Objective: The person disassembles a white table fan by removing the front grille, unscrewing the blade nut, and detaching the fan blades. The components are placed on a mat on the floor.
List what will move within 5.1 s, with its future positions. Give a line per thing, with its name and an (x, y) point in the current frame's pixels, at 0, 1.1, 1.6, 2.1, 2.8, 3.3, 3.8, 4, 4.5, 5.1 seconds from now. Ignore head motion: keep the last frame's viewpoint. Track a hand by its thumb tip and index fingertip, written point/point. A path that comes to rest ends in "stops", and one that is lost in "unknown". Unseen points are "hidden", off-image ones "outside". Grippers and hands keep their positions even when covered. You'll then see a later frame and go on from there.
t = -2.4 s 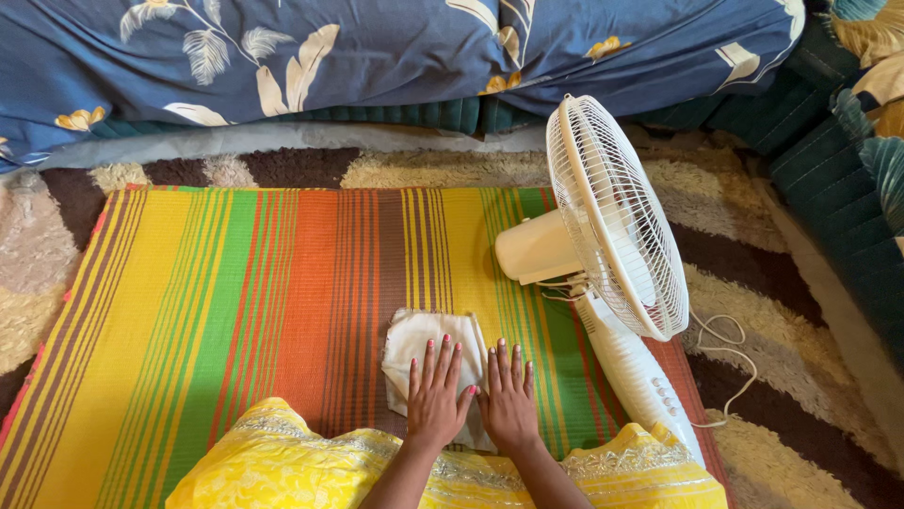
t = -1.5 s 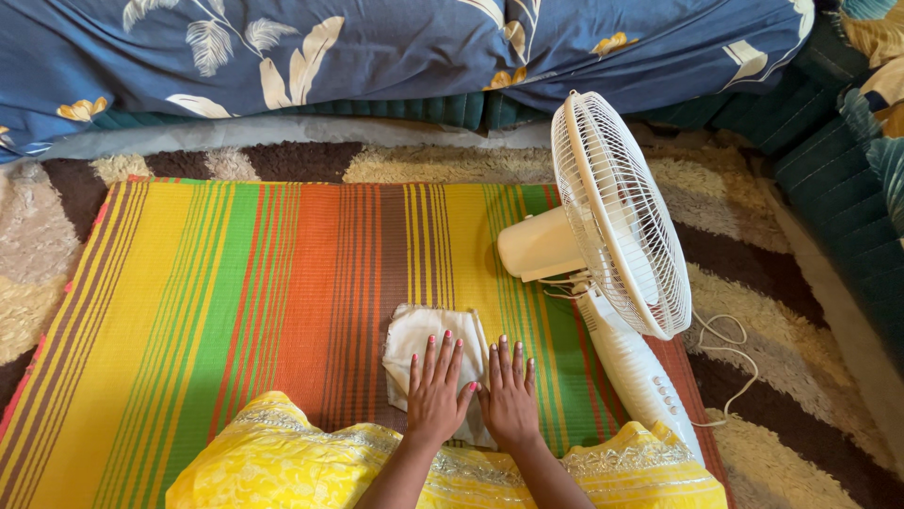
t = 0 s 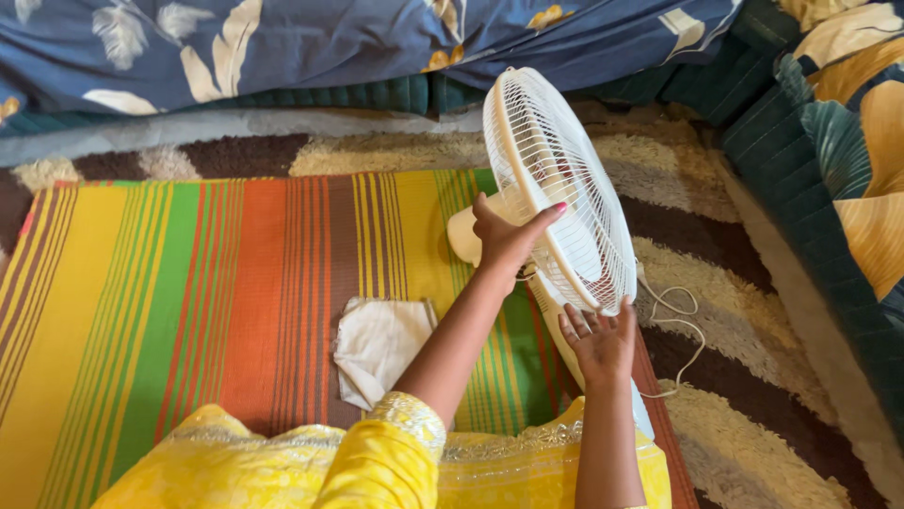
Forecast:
white table fan: (548, 233) (486, 255) (465, 266) (452, 284) (440, 272) (416, 264) (406, 272) stops
white plastic retaining ring: (554, 195) (466, 229) (450, 244) (430, 274) (418, 258) (395, 250) (387, 258) stops
white wire front grille: (576, 188) (486, 218) (460, 239) (425, 290) (416, 276) (394, 273) (385, 283) stops
white three-blade fan propeller: (559, 201) (480, 230) (457, 245) (424, 286) (413, 273) (392, 271) (382, 282) (386, 279) stops
left hand: (558, 210)/(477, 198) (406, 349)/(378, 295) (307, 329)/(316, 312) (319, 327)/(294, 301) (306, 310)/(282, 287) (285, 311)/(258, 290) (295, 315)/(235, 301) (379, 313)/(358, 272) (420, 281)/(404, 240) (421, 283)/(405, 241)
right hand: (627, 301)/(600, 300) (567, 312)/(574, 303) (540, 334)/(581, 333) (528, 362)/(562, 317) (517, 347)/(555, 301) (490, 336)/(521, 291) (522, 302)/(536, 292) (502, 269)/(544, 245) (438, 182)/(466, 158) (439, 181)/(476, 163)

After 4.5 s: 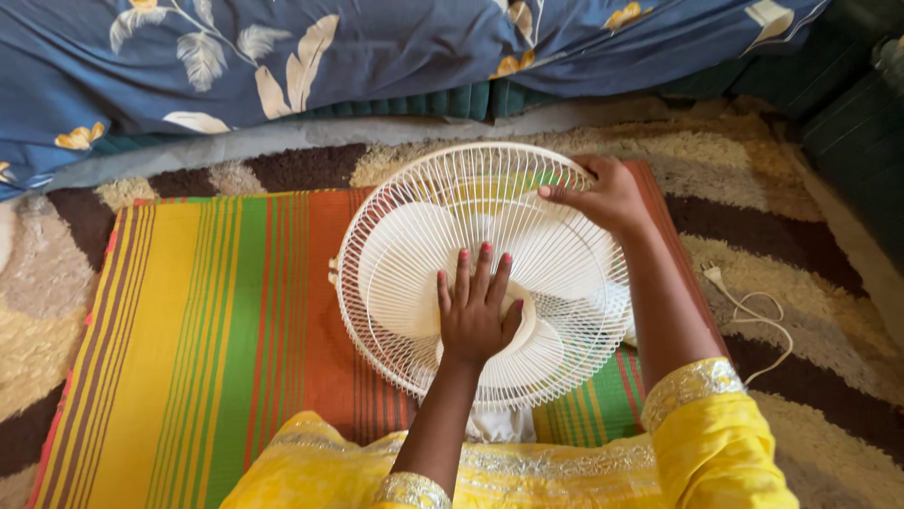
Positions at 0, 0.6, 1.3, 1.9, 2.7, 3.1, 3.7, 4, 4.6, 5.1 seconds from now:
white plastic retaining ring: (486, 273) (486, 272) (484, 269) (486, 263) (476, 266) (477, 276) (486, 263) (492, 278) (465, 311) (234, 203)
left hand: (519, 297)/(504, 255) (519, 298)/(504, 256) (518, 297)/(505, 255) (517, 296)/(507, 253) (520, 295)/(512, 253) (463, 307)/(452, 268) (332, 321)/(343, 314) (350, 325)/(340, 316) (283, 327)/(299, 333) (117, 409)/(143, 387)
right hand: (541, 196)/(565, 169) (542, 194)/(578, 175) (553, 221)/(608, 182) (619, 287)/(633, 279) (626, 298)/(642, 298) (630, 330)/(640, 332) (619, 357)/(612, 354) (621, 359)/(616, 363) (631, 364)/(620, 376) (594, 375)/(583, 371)

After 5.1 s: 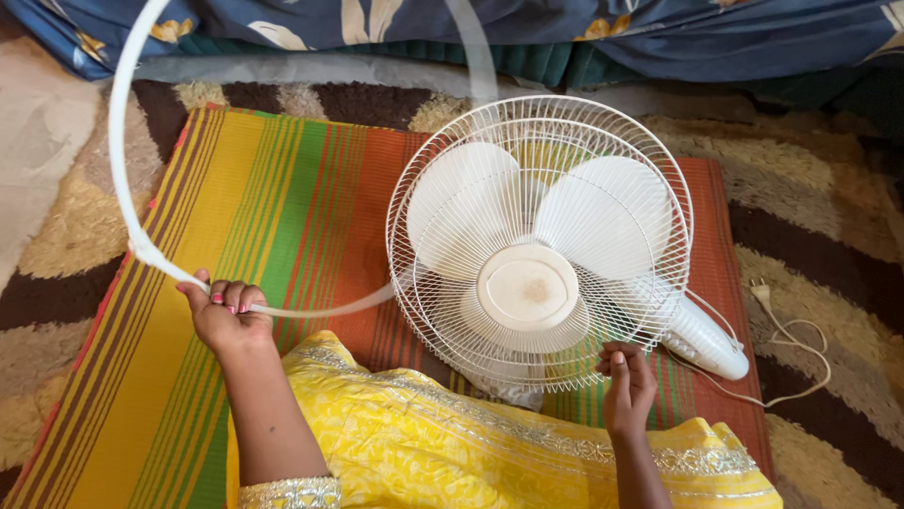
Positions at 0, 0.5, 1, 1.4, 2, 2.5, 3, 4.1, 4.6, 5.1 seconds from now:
white plastic retaining ring: (302, 120) (272, 227) (300, 232) (311, 229) stops
white wire front grille: (534, 266) (534, 266) (527, 269) (524, 266) (531, 264) (515, 249) (363, 236) (250, 250) (290, 243) (294, 236)
left hand: (175, 289)/(199, 274) (203, 326)/(213, 313) (266, 301)/(276, 319) (364, 257)/(351, 253) (409, 261)/(386, 249) (374, 251)/(349, 223) (219, 261)/(199, 250) (200, 344)/(143, 318) (209, 323)/(228, 308) (219, 292)/(228, 284)
right hand: (618, 354)/(607, 349) (616, 349)/(622, 342) (631, 340)/(666, 342) (625, 335)/(661, 330) (627, 336)/(663, 331) (612, 341)/(648, 322) (511, 333)/(527, 293) (346, 326)/(339, 324) (375, 316)/(360, 306) (365, 350)/(361, 309)

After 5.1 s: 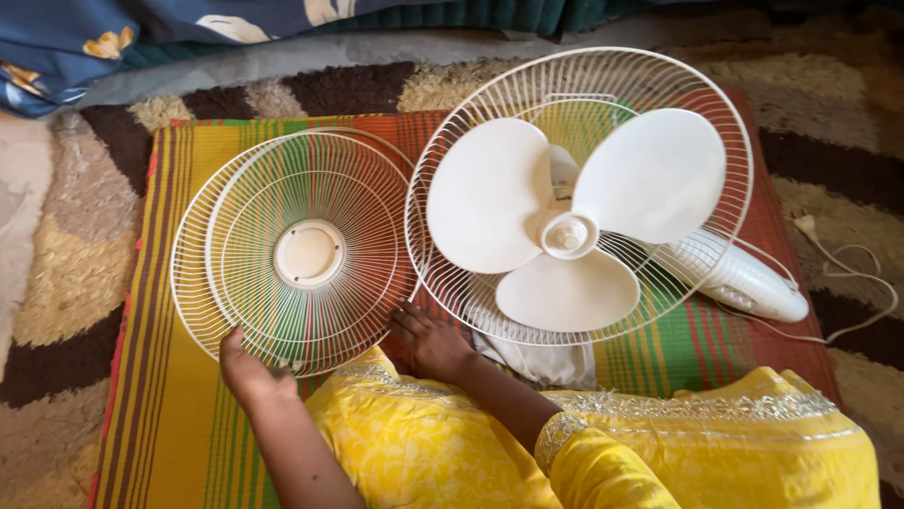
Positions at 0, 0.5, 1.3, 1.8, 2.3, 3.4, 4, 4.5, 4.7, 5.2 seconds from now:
white three-blade fan propeller: (568, 230) (568, 230) (573, 226) (586, 250) stops
small white blade nut: (568, 238) (568, 238) (568, 238) (568, 238) (568, 238) (607, 249) stops
left hand: (238, 328)/(244, 317) (427, 271)/(384, 237) (458, 303)/(424, 280) (493, 347)/(454, 327) (525, 310)/(513, 270) (541, 336)/(543, 286) (553, 337)/(541, 283) (559, 364)/(567, 319) (567, 361)/(580, 323) (535, 320)/(537, 283)
right hand: (400, 359)/(388, 318) (562, 323)/(571, 304) (671, 293)/(676, 273) (682, 276)/(716, 263) (601, 275)/(624, 276) (604, 261)/(622, 273) (599, 267)/(603, 252) (593, 266)/(607, 251) (592, 265)/(609, 255) (585, 266)/(599, 248)

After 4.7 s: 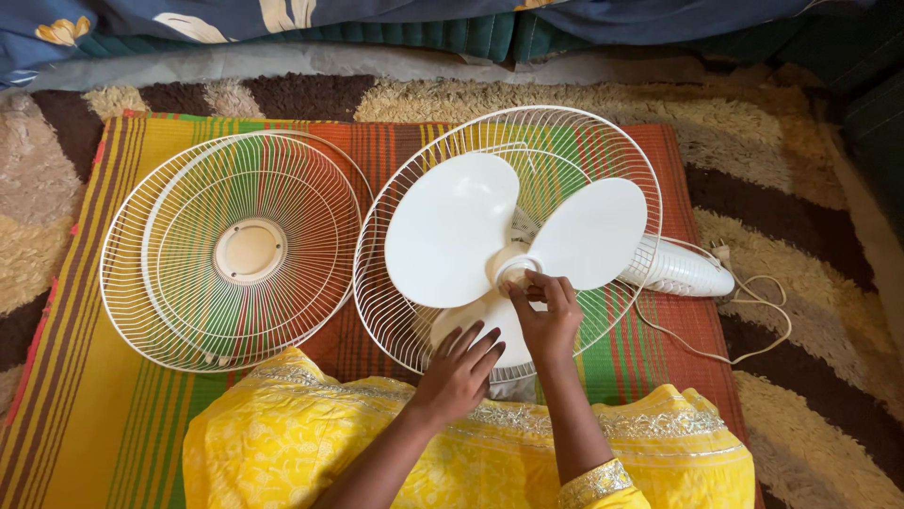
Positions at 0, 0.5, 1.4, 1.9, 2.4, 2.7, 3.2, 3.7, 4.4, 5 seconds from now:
left hand: (487, 378)/(500, 341) (456, 336)/(457, 299) (454, 336)/(458, 298) (454, 335)/(458, 297) (454, 335)/(459, 300) stops

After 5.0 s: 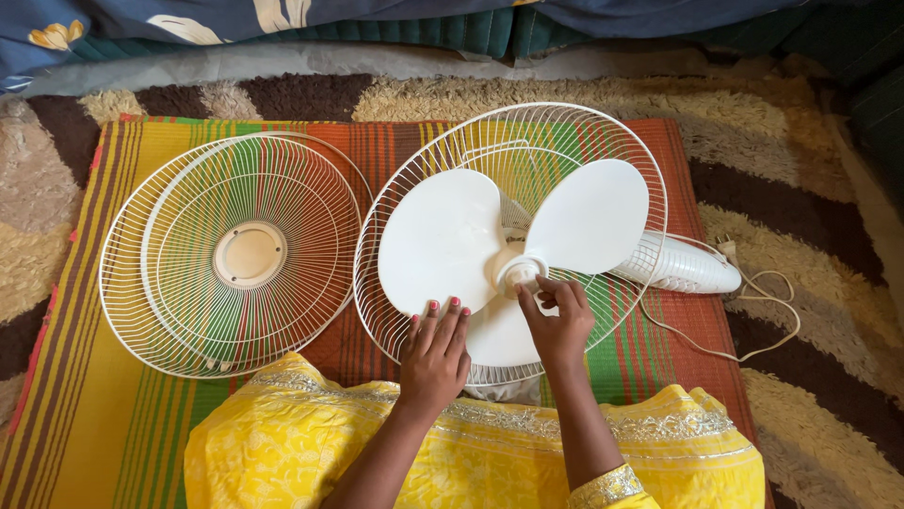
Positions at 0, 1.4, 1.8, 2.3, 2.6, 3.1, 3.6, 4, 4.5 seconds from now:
small white blade nut: (523, 280) (521, 280) (522, 281) (522, 281) (522, 280) (522, 279) (527, 284) (526, 296) (510, 397)
left hand: (461, 345)/(465, 311) (467, 353)/(468, 314) (467, 352)/(467, 314) (468, 353)/(468, 314) (467, 353)/(468, 314) (467, 353)/(468, 315) (468, 353)/(468, 317) (472, 354)/(471, 317) (471, 354)/(477, 327)
right hand: (521, 289)/(539, 281) (510, 289)/(519, 270) (521, 291)/(536, 274) (513, 288)/(531, 274) (521, 286)/(536, 281) (515, 288)/(530, 272) (524, 290)/(532, 282) (511, 302)/(527, 285) (511, 385)/(520, 371)

